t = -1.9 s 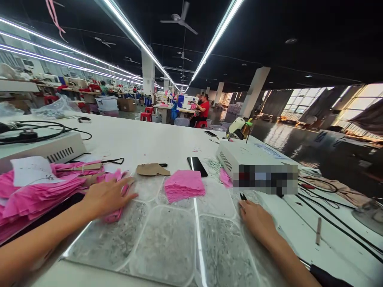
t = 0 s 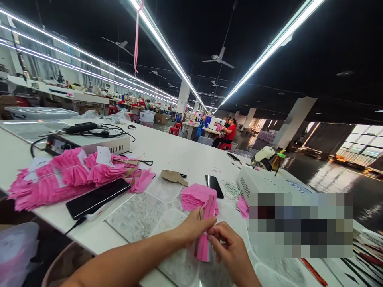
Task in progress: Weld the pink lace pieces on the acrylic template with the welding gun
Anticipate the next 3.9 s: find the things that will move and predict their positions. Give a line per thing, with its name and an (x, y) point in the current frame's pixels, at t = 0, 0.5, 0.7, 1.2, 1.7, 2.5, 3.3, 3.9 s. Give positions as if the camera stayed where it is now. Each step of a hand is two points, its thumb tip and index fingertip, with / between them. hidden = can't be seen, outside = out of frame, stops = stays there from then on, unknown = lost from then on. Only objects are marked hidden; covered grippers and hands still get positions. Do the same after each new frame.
pink fabric bundle with brown paper and white label: (206, 227) (204, 220) (198, 213) (192, 202) (195, 218) (203, 222) (207, 226) (211, 224)
thin white tie string: (206, 234) (215, 229) (217, 228) (225, 224) hidden hidden hidden hidden
left hand: (219, 220)/(213, 219) (216, 214)/(210, 212) (207, 199)/(204, 201) (195, 190)/(196, 197) (203, 198)/(203, 216) (208, 206)/(210, 215) (207, 220)/(209, 214) (212, 215)/(209, 216)

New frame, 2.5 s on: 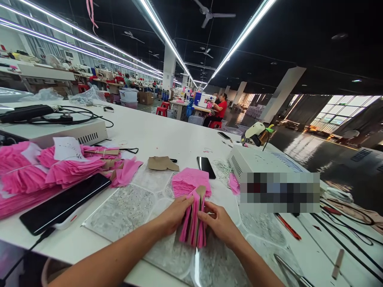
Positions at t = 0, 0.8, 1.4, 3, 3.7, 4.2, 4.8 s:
pink fabric bundle with brown paper and white label: (194, 218) (198, 222) (203, 222) (233, 220) (238, 194) (250, 211) (250, 219)
left hand: (200, 197)/(202, 203) (199, 211)/(201, 203) (204, 207)/(201, 206) unknown
right hand: (196, 212)/(193, 207) (205, 213)/(202, 214) (209, 206)/(208, 214) (249, 234)/(240, 234) (239, 204)/(234, 195) (257, 207)/(250, 197) (259, 208)/(252, 201)

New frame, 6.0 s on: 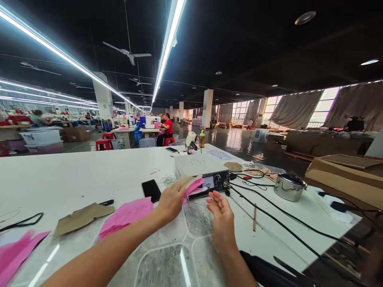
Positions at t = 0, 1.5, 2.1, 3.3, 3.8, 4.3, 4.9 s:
pink fabric bundle with brown paper and white label: (193, 187) (197, 215) (198, 215) (193, 218) hidden hidden (185, 216)
brown cardboard pattern piece: (83, 218) (83, 218) (83, 218) (73, 229) (55, 236) (75, 237) (57, 243)
left hand: (180, 200)/(184, 200) (188, 224)/(189, 219) (189, 226)/(189, 221) (82, 229)/(89, 229) (42, 235)/(54, 234) (68, 257)/(88, 238) outside
right hand: (209, 200)/(212, 193) (211, 224)/(212, 231) (205, 224)/(211, 237) (211, 226)/(214, 232) unknown

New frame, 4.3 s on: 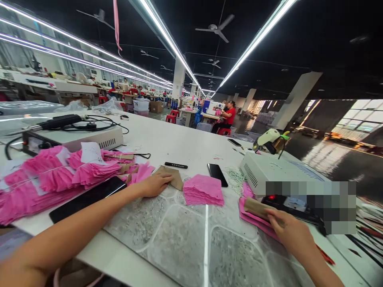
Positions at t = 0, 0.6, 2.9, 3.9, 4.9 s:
pink fabric bundle with brown paper and white label: hidden (257, 214) (269, 222) stops
left hand: (167, 186)/(175, 181) (169, 226)/(182, 225) (156, 206)/(163, 203) (191, 189)/(194, 190) (191, 185)/(194, 189)

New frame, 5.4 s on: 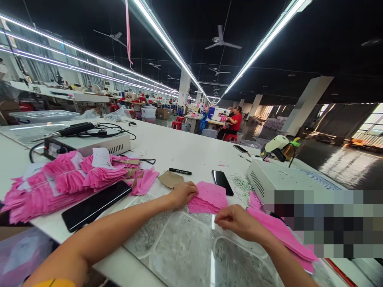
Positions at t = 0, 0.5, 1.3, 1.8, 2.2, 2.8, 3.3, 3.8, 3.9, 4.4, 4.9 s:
left hand: (195, 194)/(199, 197) (190, 203)/(197, 203) (189, 205)/(197, 205) (188, 205)/(197, 204) (188, 205)/(197, 205) (193, 240)/(201, 231) (187, 215)/(194, 216) (191, 195)/(193, 197) (191, 192)/(194, 196) (193, 186)/(195, 190) (193, 186)/(195, 189)
right hand: (221, 220)/(217, 225) (194, 193)/(196, 195) (193, 192)/(197, 195) (192, 193)/(197, 197) (194, 192)/(202, 199) (234, 243)/(227, 234) outside/(202, 269) (220, 208)/(218, 206) (221, 205)/(218, 207) (219, 200)/(218, 203) (211, 198)/(213, 196)

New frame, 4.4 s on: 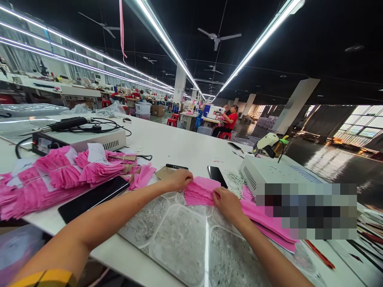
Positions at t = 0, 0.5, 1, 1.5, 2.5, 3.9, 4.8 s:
pink lace piece: (205, 185) (203, 187) (203, 187) (202, 187) (203, 217) (198, 267) (186, 244)
pink lace piece: hidden hidden hidden hidden (203, 206) (193, 219) (208, 213)
left hand: (190, 180)/(191, 184) (190, 180)/(192, 183) (194, 185)/(194, 189) (196, 182)/(198, 182) (186, 196)/(189, 197) (172, 267)/(188, 259) (200, 198)/(197, 202)
right hand: (215, 193)/(213, 196) (207, 191)/(208, 190) (204, 188)/(203, 191) (210, 187)/(206, 185) (226, 208)/(220, 208) (203, 216)/(195, 214) (220, 220)/(217, 225)

